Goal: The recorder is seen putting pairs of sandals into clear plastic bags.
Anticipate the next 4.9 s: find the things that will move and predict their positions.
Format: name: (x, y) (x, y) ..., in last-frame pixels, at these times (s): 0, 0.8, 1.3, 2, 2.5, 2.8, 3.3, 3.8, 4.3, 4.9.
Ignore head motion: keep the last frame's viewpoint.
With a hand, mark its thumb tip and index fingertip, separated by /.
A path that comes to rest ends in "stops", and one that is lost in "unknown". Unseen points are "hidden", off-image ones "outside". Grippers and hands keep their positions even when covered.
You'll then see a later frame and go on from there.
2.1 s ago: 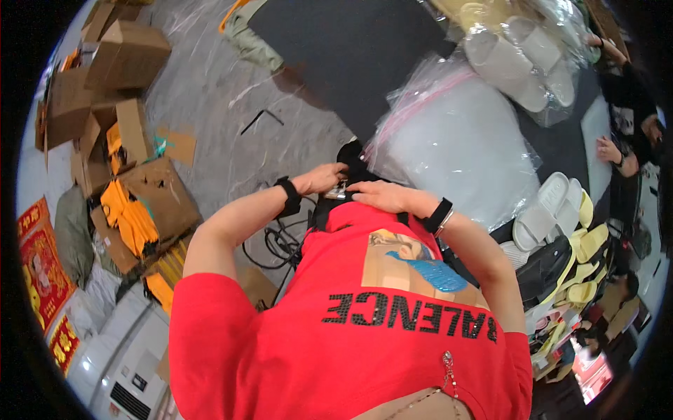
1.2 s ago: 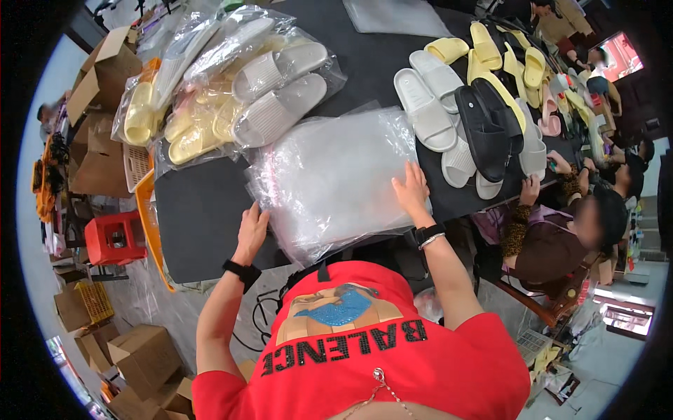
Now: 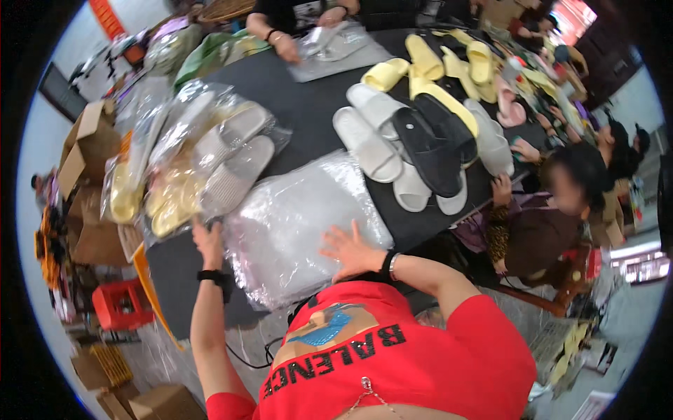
pair of white sandals: (233, 155) (240, 153) (248, 149) (221, 131) (253, 238) (268, 234) (251, 240) (251, 240) (275, 229) (284, 219)
clear plastic sandal bag: (238, 157) (246, 153) (254, 151) (231, 137) (272, 237) (281, 233) (284, 226) (292, 232) (301, 228) (300, 224)
left hand: (217, 224)/(195, 214) (208, 168)/(179, 165) (204, 143)/(192, 143) (205, 165)/(211, 156) (241, 255)/(237, 243) (230, 225)/(216, 221) (228, 239)/(228, 223) (247, 270)/(249, 255) (278, 233)/(277, 222) (293, 228)/(297, 216)
right hand: (337, 278)/(319, 247) (299, 221)/(296, 215) (272, 188)/(273, 188) (286, 161)/(277, 163) (366, 181)/(357, 185) (346, 224)/(345, 223) (355, 177)/(357, 170) (369, 222)/(369, 216) (372, 223)/(369, 221) (370, 228)/(369, 235)

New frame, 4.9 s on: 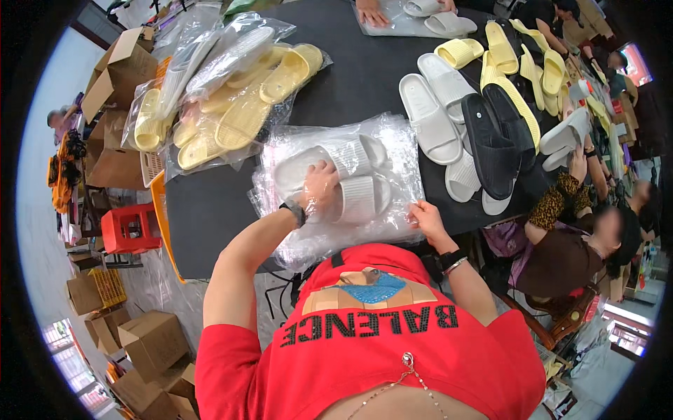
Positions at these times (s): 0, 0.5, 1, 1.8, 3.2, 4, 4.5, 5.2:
pair of white sandals: (336, 181) (247, 199) (303, 174) (370, 176) (361, 169) (512, 90) stops
clear plastic sandal bag: (345, 186) (346, 185) (356, 200) (348, 207) (348, 207) (353, 185) (344, 188) (343, 193)
left hand: (332, 185)/(339, 173) (235, 209)/(236, 202) (291, 185)/(291, 159) (372, 179)/(372, 171) (346, 186)/(358, 167) (266, 193)/(254, 181) (285, 208)/(265, 196) (317, 161)/(310, 142)
right hand: (411, 206)/(407, 211) (417, 209)/(413, 210) (408, 215)/(412, 196) (408, 221)/(408, 212) (398, 183)/(396, 165) (420, 177)/(427, 155) (406, 196)/(424, 178) (411, 195)/(424, 177)

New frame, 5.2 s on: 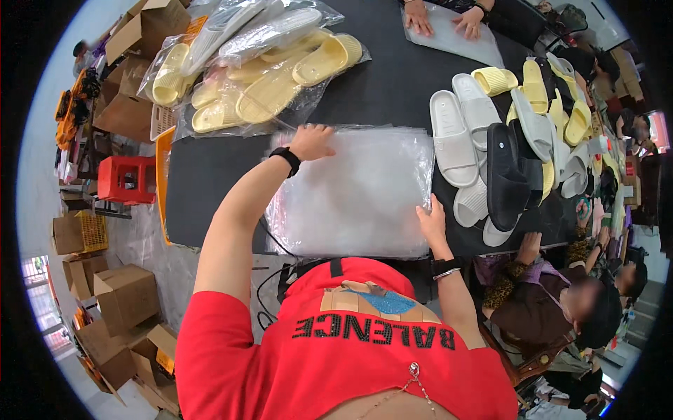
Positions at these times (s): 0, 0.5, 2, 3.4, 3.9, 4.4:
stack of clear plastic bags: (352, 192) (349, 209) (363, 207) (360, 194) (361, 192) (366, 189)
clear plastic sandal bag: (352, 192) (347, 208) (363, 206) hidden hidden hidden
clear plastic bag with white sticker: hidden (355, 138) (371, 134) (368, 188) (363, 188) (367, 184)
left hand: (333, 154)/(329, 134) (331, 185)/(336, 177) (327, 143)/(324, 135) (317, 146)/(316, 131) (271, 147)/(276, 152) (319, 170)/(324, 160)
right hand: (417, 208)/(433, 194) (419, 206)/(430, 195) (423, 219)/(422, 213) (427, 212)/(429, 194) (426, 208)/(424, 202) (428, 207)/(422, 207)

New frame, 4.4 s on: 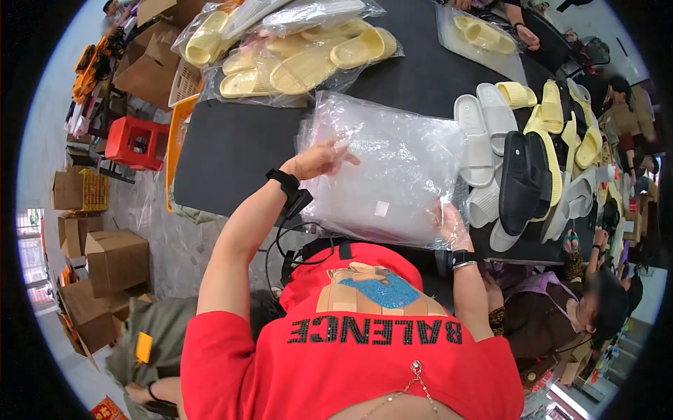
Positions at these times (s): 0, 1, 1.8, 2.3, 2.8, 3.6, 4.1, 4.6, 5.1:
stack of clear plastic bags: (384, 176) (376, 175) (377, 173) (378, 172) (380, 173) (374, 176) (364, 181) (367, 187) (377, 174)
clear plastic bag with white sticker: (387, 170) (378, 175) (378, 168) (378, 167) (380, 170) (373, 177) (363, 182) (366, 188) (377, 176)
left hand: (344, 147)/(349, 140) (317, 164)/(322, 157) (300, 166)/(299, 152) (305, 141)/(292, 130) (337, 151)/(346, 130) (373, 133)/(372, 119) (360, 142)/(356, 130) (352, 149)/(351, 135) (367, 126)/(370, 113)
right hand: (441, 203)/(435, 202) (437, 197)/(435, 191) (435, 195)/(430, 192) (448, 200)/(442, 196) (430, 210)/(455, 187) (433, 184)/(448, 174) (426, 178)/(437, 164) (434, 185)/(447, 176) (436, 188)/(435, 179)

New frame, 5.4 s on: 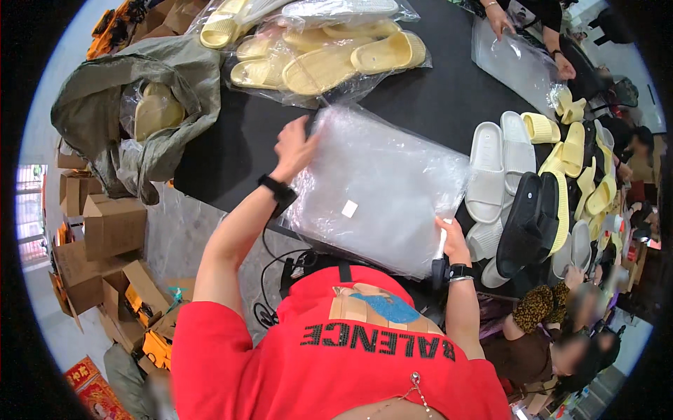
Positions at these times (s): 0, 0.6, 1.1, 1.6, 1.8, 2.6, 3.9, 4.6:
empty clear plastic bag: hidden (321, 235) (306, 195) (296, 189) (285, 179) (171, 179) (381, 183) (376, 189)
left hand: (317, 135)/(309, 118) (310, 183)/(301, 158) (297, 148)/(302, 155) (298, 139)/(300, 143) (271, 133)/(275, 135) (94, 70)/(95, 31) (335, 120)/(326, 98) (379, 149)/(387, 123)
right hand: (436, 218)/(436, 210) (440, 214)/(439, 206) (442, 218)/(440, 209) (441, 218)/(444, 208) (442, 218)/(445, 208) (448, 211)/(462, 201) (424, 223)/(447, 213) (421, 224)/(442, 216)

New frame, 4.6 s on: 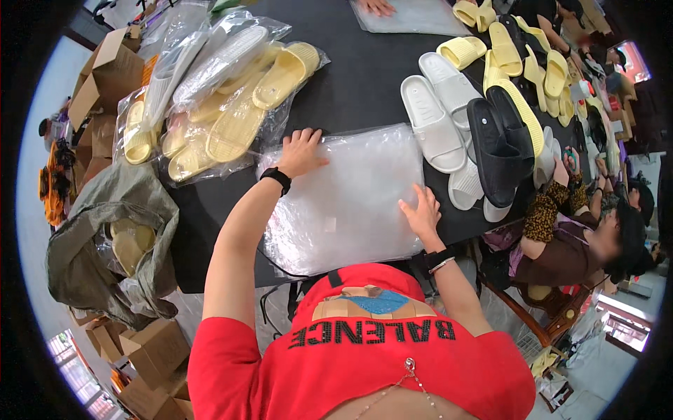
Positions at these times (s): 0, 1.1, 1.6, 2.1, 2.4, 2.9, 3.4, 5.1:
stack of clear plastic bags: (345, 199) (341, 192) (340, 192) (340, 196) (340, 191) stops
clear plastic bag with white sticker: (345, 199) (341, 192) (340, 192) (340, 196) (340, 191) stops
bagged pair of white sandals: (221, 65) (221, 65) (221, 65) (221, 65) (221, 65) (221, 65) (221, 65) (224, 92)
left hand: (326, 162)/(319, 135) (278, 174)/(281, 157) (242, 173)/(246, 171) (268, 212)/(269, 208) (282, 222)/(273, 202) (275, 224)/(272, 211) (283, 247)/(275, 224) (139, 103)/(162, 86)
right hand: (401, 205)/(417, 186) (394, 182)/(405, 161) (394, 183)/(404, 166) (398, 176)/(408, 159) (409, 174)/(418, 159) (410, 168)/(418, 154) (409, 178)/(412, 166) (369, 232)/(371, 192)

